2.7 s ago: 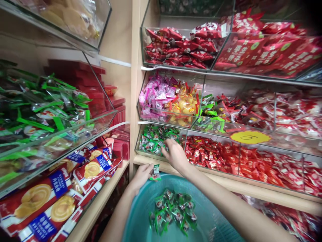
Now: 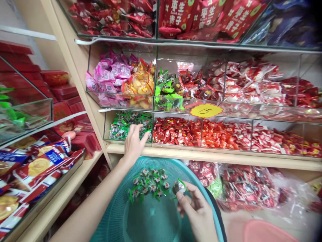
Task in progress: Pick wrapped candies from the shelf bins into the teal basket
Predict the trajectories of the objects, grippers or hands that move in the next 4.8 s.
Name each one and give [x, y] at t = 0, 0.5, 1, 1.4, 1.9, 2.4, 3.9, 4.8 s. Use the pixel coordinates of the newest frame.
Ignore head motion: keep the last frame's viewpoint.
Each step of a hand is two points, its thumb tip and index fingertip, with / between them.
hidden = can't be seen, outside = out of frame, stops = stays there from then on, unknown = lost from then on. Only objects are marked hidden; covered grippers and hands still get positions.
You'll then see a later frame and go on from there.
teal plastic basket: [157, 207] [157, 207] [157, 207] [157, 207] [157, 207] [157, 207] [143, 205] [144, 204]
green wrapped candy: [179, 187] [175, 191] [169, 190] [166, 183] [168, 189] [168, 199] [116, 127] hidden
left hand: [149, 134]/[147, 129] [178, 204]/[178, 191] [171, 190]/[172, 182] [168, 182]/[167, 177] [171, 192]/[170, 187] [169, 208]/[166, 198] [117, 126]/[119, 124] [122, 125]/[120, 125]
right hand: [178, 193]/[180, 184] [174, 193]/[172, 190] [217, 184]/[219, 175] [174, 181]/[173, 176] [170, 193]/[167, 188] [170, 203]/[166, 199] [192, 190]/[190, 184] [193, 190]/[193, 183]

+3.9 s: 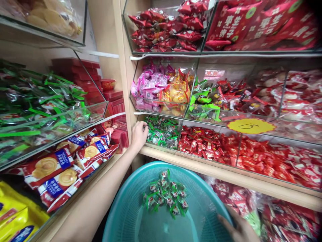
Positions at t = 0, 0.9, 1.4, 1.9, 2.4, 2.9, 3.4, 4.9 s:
teal plastic basket: [167, 210] [167, 210] [177, 229] stops
green wrapped candy: hidden [153, 126] [177, 172] [178, 178] [171, 173] hidden hidden hidden
left hand: [147, 127]/[148, 126] [152, 126]/[150, 127] [175, 167]/[173, 168] [174, 168]/[174, 170] [169, 171]/[168, 174] [159, 173]/[161, 174] [156, 146]/[157, 151] [181, 168]/[177, 169]
right hand: [219, 213]/[216, 205] [221, 213]/[220, 205] [193, 193]/[196, 177] [182, 184]/[181, 183] [182, 182]/[181, 179] [185, 182]/[182, 180] [186, 181]/[184, 179] [184, 183]/[179, 185]

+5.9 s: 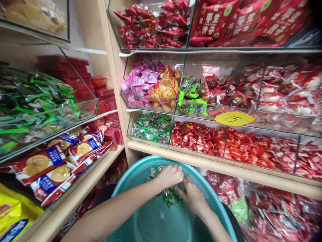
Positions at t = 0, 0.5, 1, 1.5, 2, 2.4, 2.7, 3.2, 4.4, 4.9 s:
teal plastic basket: [169, 205] [169, 205] [169, 205] [148, 186] [147, 184] [146, 189] [148, 193] [150, 197] [152, 181] [152, 181]
left hand: [177, 175]/[178, 175] [151, 128]/[153, 126] [142, 143]/[145, 142] [142, 162]/[142, 167] [143, 166]/[142, 166] [143, 164]/[139, 166] stops
right hand: [178, 188]/[177, 180] [178, 186]/[177, 180] [179, 177]/[178, 176] [178, 175]/[177, 176] [151, 141]/[152, 141] [145, 124]/[146, 118] [146, 123]/[148, 117] [168, 170]/[172, 164] [160, 118]/[160, 114] [159, 119]/[159, 115]

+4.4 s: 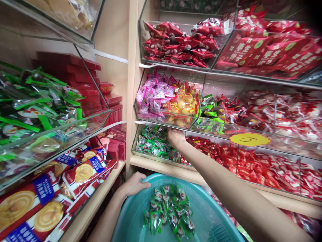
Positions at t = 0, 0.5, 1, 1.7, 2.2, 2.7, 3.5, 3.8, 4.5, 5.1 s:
teal plastic basket: [174, 214] [174, 214] [176, 216] [176, 217] [175, 213] [175, 215] [176, 241] outside [178, 231] [175, 229]
green wrapped candy: hidden hidden hidden hidden hidden hidden [184, 187] [182, 196] hidden hidden
right hand: [169, 131]/[168, 127] [168, 132]/[166, 127] [159, 144]/[156, 141] [166, 131]/[167, 129] [163, 130]/[165, 129] [162, 130]/[159, 125] [181, 191]/[184, 181] [178, 203]/[181, 193] [172, 233]/[164, 206] [163, 181]/[165, 169]

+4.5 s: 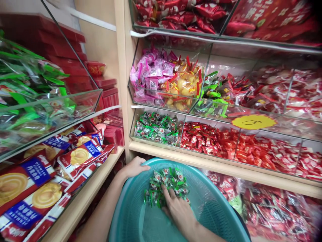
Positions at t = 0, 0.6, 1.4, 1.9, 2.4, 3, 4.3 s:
teal plastic basket: [174, 206] [172, 204] [175, 210] [173, 216] [176, 208] [175, 205] [173, 213]
green wrapped candy: hidden hidden [166, 148] [171, 187] hidden hidden hidden
right hand: [169, 207]/[162, 186] [160, 164]/[162, 153] [170, 142]/[172, 148] [172, 186]/[173, 193] [165, 187]/[164, 187] [161, 137]/[161, 131] [181, 153]/[171, 161]

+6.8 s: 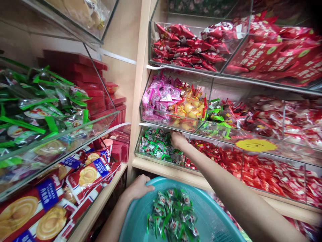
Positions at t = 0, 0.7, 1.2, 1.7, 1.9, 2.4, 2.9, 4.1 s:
teal plastic basket: [180, 215] [179, 219] [180, 219] [182, 238] outside [182, 238] [180, 227] [177, 216]
green wrapped candy: hidden hidden hidden [165, 149] [169, 179] [172, 198] hidden hidden
right hand: [173, 140]/[170, 133] [167, 147]/[163, 136] [171, 143]/[165, 137] [164, 153]/[159, 137] [172, 187]/[169, 166] [173, 201]/[168, 182] [171, 174]/[171, 164] [148, 141]/[149, 131]

